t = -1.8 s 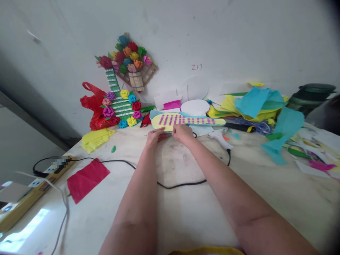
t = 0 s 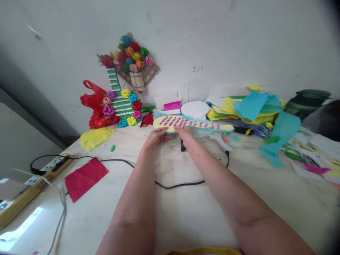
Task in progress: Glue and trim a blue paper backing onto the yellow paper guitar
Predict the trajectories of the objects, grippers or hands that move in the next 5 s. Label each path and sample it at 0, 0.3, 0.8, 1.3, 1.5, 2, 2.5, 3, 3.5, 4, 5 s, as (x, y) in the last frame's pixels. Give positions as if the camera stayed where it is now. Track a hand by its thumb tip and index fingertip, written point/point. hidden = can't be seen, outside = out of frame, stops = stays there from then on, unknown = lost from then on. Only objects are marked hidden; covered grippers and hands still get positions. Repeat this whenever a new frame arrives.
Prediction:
black-handled scissors: (182, 142) (181, 143) (186, 143) (191, 144) (191, 143) stops
right hand: (175, 129)/(174, 127) (174, 127)/(173, 129) (173, 125)/(173, 130) (173, 129)/(176, 132) (172, 133)/(175, 135) (177, 136)/(179, 137) stops

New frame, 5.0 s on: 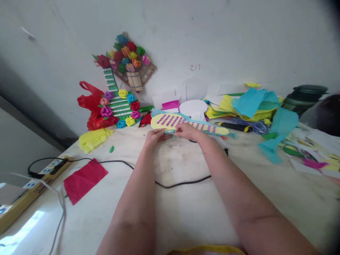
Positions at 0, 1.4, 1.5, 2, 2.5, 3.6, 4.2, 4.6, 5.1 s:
right hand: (176, 135)/(176, 135) (173, 135)/(175, 135) (173, 134)/(175, 135) (173, 134)/(169, 129) stops

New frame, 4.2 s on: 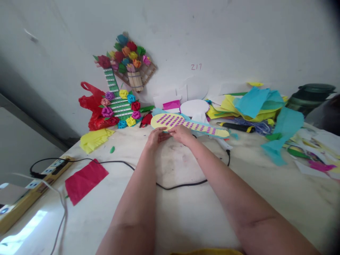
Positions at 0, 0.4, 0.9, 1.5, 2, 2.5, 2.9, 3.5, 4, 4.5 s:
black-handled scissors: (194, 137) (194, 138) (194, 140) (193, 142) stops

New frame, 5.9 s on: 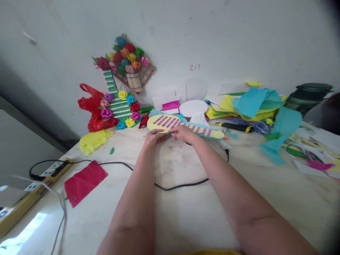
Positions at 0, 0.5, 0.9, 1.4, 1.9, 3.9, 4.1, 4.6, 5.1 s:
black-handled scissors: (188, 143) (191, 142) (191, 143) (193, 142) (192, 142) (173, 143) stops

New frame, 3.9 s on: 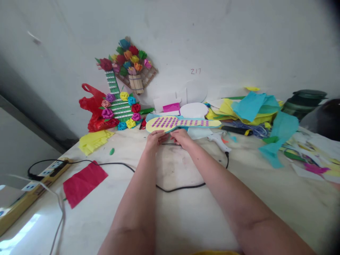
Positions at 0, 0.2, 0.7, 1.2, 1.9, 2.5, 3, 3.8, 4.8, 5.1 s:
yellow paper guitar with blue backing: (175, 123) (176, 123) (177, 124) (175, 124) (174, 124) (178, 123) (176, 119) (176, 116) (172, 116) (170, 115)
left hand: (165, 134)/(163, 131) (167, 134)/(164, 131) (169, 134)/(166, 132) (170, 134)/(167, 132) (171, 134)/(168, 133) (162, 130)/(162, 130) (162, 130)/(165, 136) (166, 129)/(168, 135) stops

